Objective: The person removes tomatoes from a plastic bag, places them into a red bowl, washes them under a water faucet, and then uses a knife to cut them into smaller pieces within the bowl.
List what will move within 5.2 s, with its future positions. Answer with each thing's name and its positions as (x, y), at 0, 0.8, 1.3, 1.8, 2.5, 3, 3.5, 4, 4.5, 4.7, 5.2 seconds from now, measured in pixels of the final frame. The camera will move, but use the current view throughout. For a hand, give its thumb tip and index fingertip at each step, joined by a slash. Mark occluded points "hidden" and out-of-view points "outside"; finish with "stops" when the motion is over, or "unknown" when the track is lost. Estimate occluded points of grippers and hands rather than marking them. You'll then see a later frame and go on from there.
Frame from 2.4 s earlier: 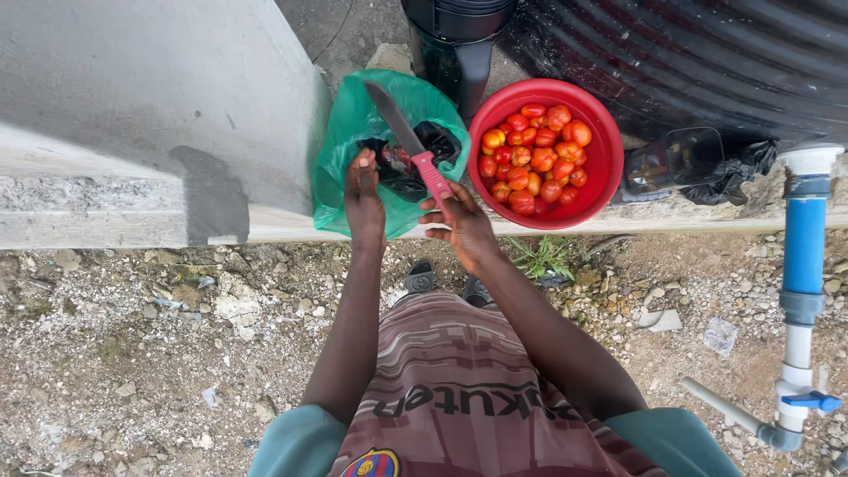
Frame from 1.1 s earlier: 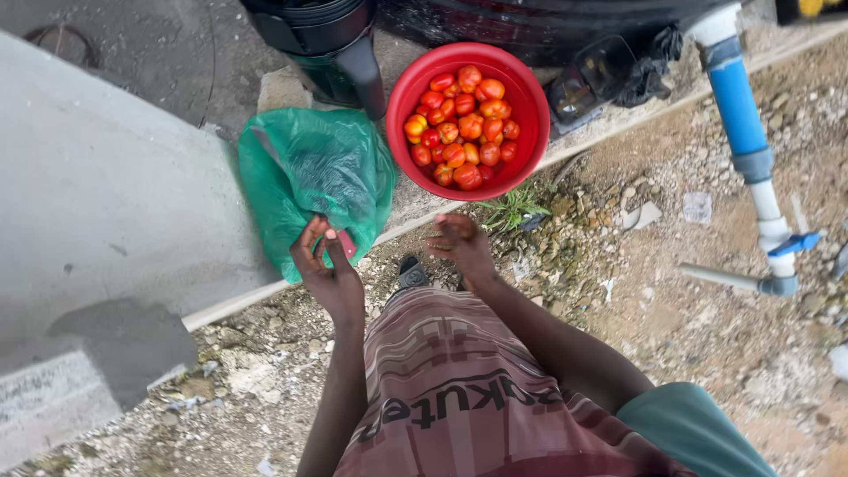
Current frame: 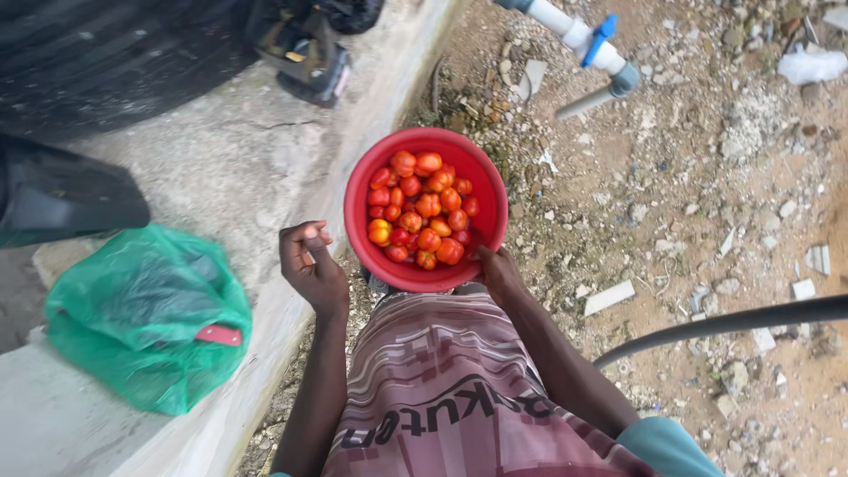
red bowl of tomatoes: (425, 209) (490, 242) (477, 239) (475, 223) (466, 231) (471, 224) (475, 226) stops
blue valve handle: (598, 41) (582, 124) (576, 156) (575, 156) (605, 161) (596, 152) (587, 150) (587, 150) (589, 154) stops
right hand: (476, 254)/(474, 247) (493, 277)/(488, 276) (484, 280)/(481, 280) (479, 262)/(475, 262) (471, 270)/(467, 270) (472, 264)/(471, 263) (477, 265)/(476, 263) (477, 267)/(475, 268) stops

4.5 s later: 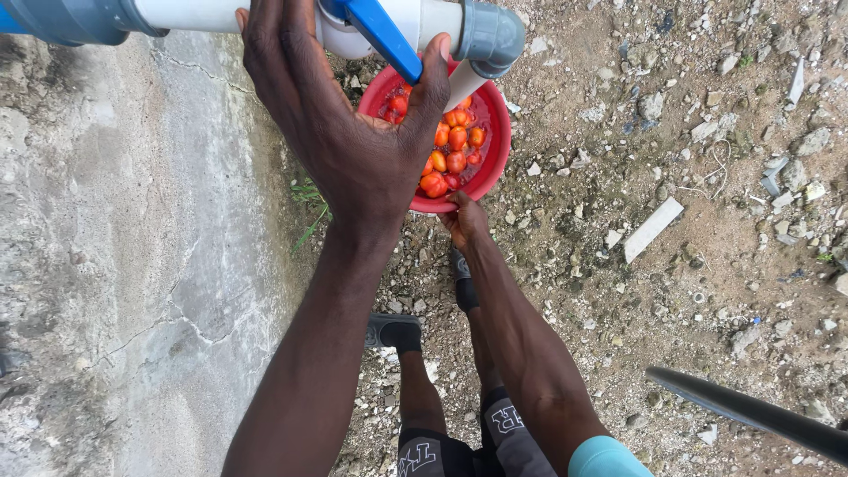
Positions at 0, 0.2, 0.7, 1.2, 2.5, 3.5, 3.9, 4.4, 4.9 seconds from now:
red bowl of tomatoes: (435, 135) (435, 137) (436, 137) (442, 139) (471, 124) (474, 101) (418, 132) (321, 320) (110, 442)
blue valve handle: (382, 36) (386, 36) (395, 40) (404, 52) hidden hidden hidden hidden hidden
left hand: (444, 48)/outside (444, 48)/outside (446, 52)/outside (442, 73)/outside (322, 372)/(313, 356) (348, 423)/(337, 410) (338, 395)/(326, 386) outside outside
right hand: (451, 195)/(449, 195) (452, 196)/(450, 197) (454, 198)/(452, 199) (460, 200)/(458, 198) (488, 188)/(488, 186) (499, 167)/(499, 163) (462, 180)/(458, 168) (412, 328)/(404, 301) (221, 412)/(216, 376)

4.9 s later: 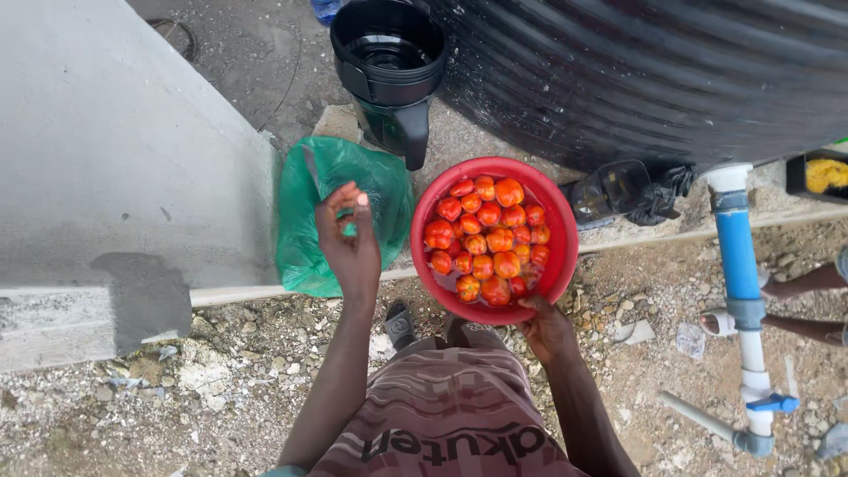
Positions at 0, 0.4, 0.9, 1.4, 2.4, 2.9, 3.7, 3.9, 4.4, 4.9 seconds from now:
red bowl of tomatoes: (494, 240) (499, 213) (508, 213) (512, 208) (510, 187) stops
black blender lid: (390, 48) (402, 63) (397, 62) (300, 19) (340, 61) stops
left hand: (366, 201)/(355, 189) (369, 51)/(359, 89) (357, 66)/(362, 81) (288, 48)/(267, 56) (333, 88)/(300, 95) (512, 181)/(505, 152) (532, 194)/(526, 169) (530, 187)/(523, 159) (524, 157)/(525, 151) (512, 167)/(507, 150)
right hand: (526, 302)/(524, 290) (539, 261)/(540, 250) (548, 255)/(548, 247) (555, 242)/(551, 239) (567, 214)/(582, 200) (508, 177)/(517, 158) (535, 192)/(537, 165) (539, 166)/(543, 143) (550, 140)/(546, 127) (531, 159)/(527, 144)

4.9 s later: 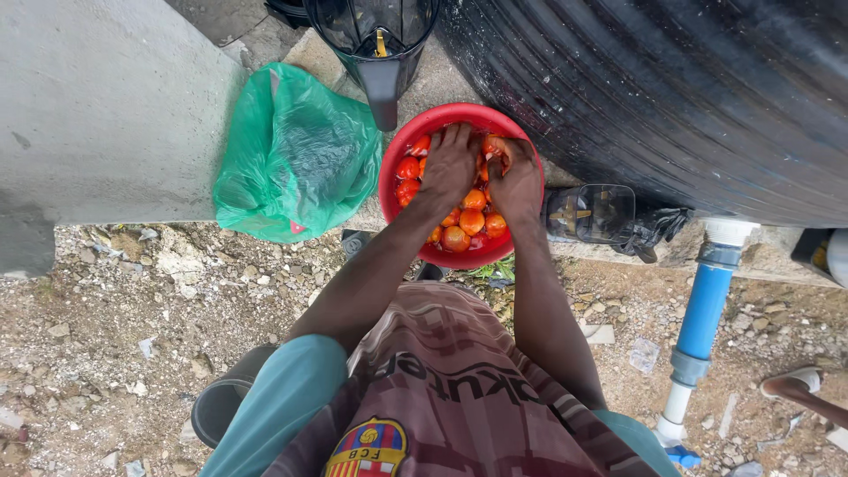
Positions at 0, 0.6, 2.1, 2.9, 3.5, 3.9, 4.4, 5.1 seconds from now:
knife with pink handle: (294, 223) hidden (257, 190) (504, 220) (504, 225) (521, 222) (540, 236) (548, 244)
green plastic bag: (297, 154) (297, 154) (282, 157) (318, 184) stops
left hand: (475, 156)/(474, 136) (264, 182)/(257, 190) (247, 224)/(233, 203) (454, 201)/(457, 172) (431, 171)/(427, 148) (446, 173)/(441, 156) (475, 172)/(453, 161) (474, 167)/(461, 165)
right hand: (494, 155)/(493, 138) (402, 171)/(396, 148) (292, 243)/(315, 186) (466, 274)/(481, 255) (479, 276)/(491, 277) (486, 268)/(496, 272) (502, 271)/(510, 280) (509, 273)/(516, 284)

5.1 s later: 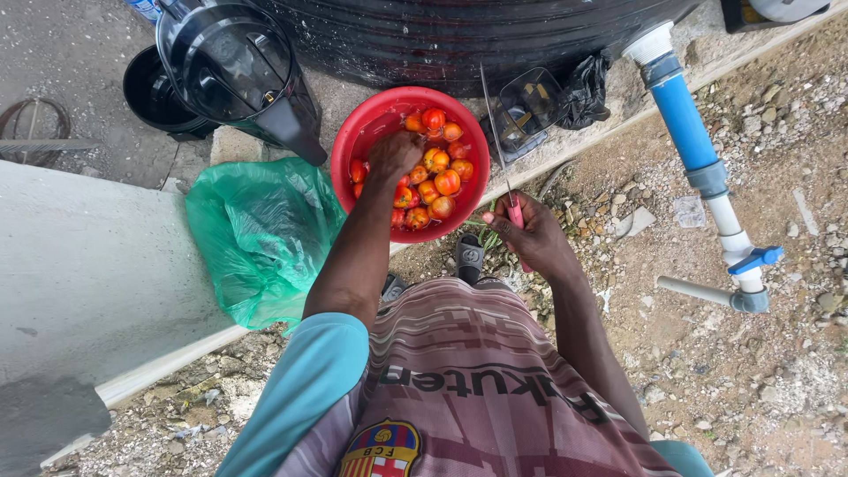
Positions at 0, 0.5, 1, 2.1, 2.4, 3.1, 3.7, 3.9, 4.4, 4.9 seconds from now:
knife with pink handle: (505, 170) (495, 171) (492, 170) (496, 167) (493, 165) (501, 166) (501, 157) (494, 160) (456, 171) (428, 175)
left hand: (424, 139)/(414, 144) (402, 145)/(400, 123) (424, 151)/(412, 137) (403, 166)/(400, 132) (419, 142)/(414, 140) (415, 125)/(409, 132) (404, 163)/(394, 132) (415, 157)/(395, 123) (389, 121)/(413, 130) (360, 123)/(404, 126)
right hand: (485, 218)/(500, 224) (479, 218)/(495, 222) (482, 220)/(495, 223) (483, 216)/(497, 219) (480, 218)/(494, 221) (484, 212)/(498, 215) (482, 210)/(497, 213) (484, 211)/(486, 201) (455, 214)/(461, 192) (441, 223)/(450, 202)

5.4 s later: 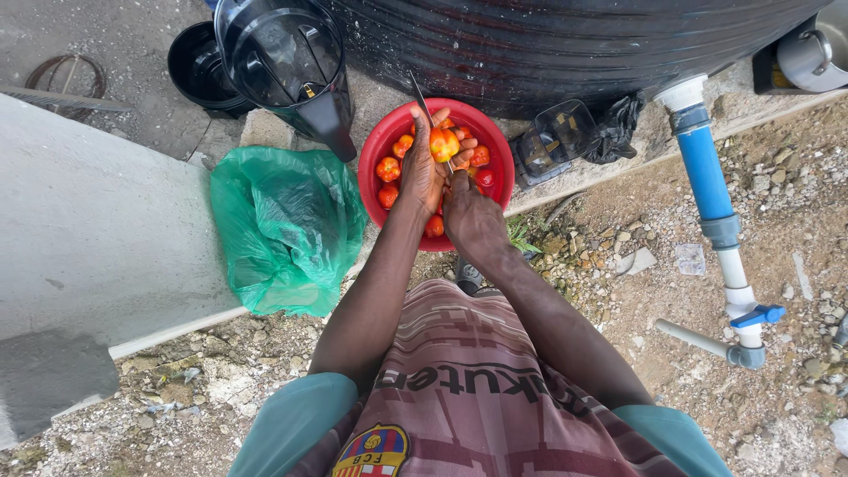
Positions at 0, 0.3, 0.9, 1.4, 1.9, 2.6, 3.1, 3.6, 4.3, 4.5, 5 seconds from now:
knife with pink handle: (444, 154) (451, 160) (452, 175) (444, 176) (432, 163) (499, 157) (494, 163) (504, 168) stops
orange-red tomato: (443, 144) (427, 154) (427, 159) (426, 157) (434, 165) (352, 74) (299, 94) stops
left hand: (413, 115)/(450, 114) (406, 133)/(433, 134) (411, 134)/(424, 138) (399, 127)/(433, 121) (408, 129)/(436, 119) (342, 65)/(339, 29) (322, 39)/(300, 14) (420, 169)/(420, 158) (436, 173)/(420, 171) (424, 185)/(424, 166) (426, 174)/(427, 150)
right hand: (447, 194)/(460, 183) (456, 197)/(465, 180) (459, 219)/(471, 202) (450, 223)/(464, 204) (444, 201)/(456, 182) (489, 201)/(493, 202) (488, 204)/(491, 208) (497, 204)/(498, 208) stops

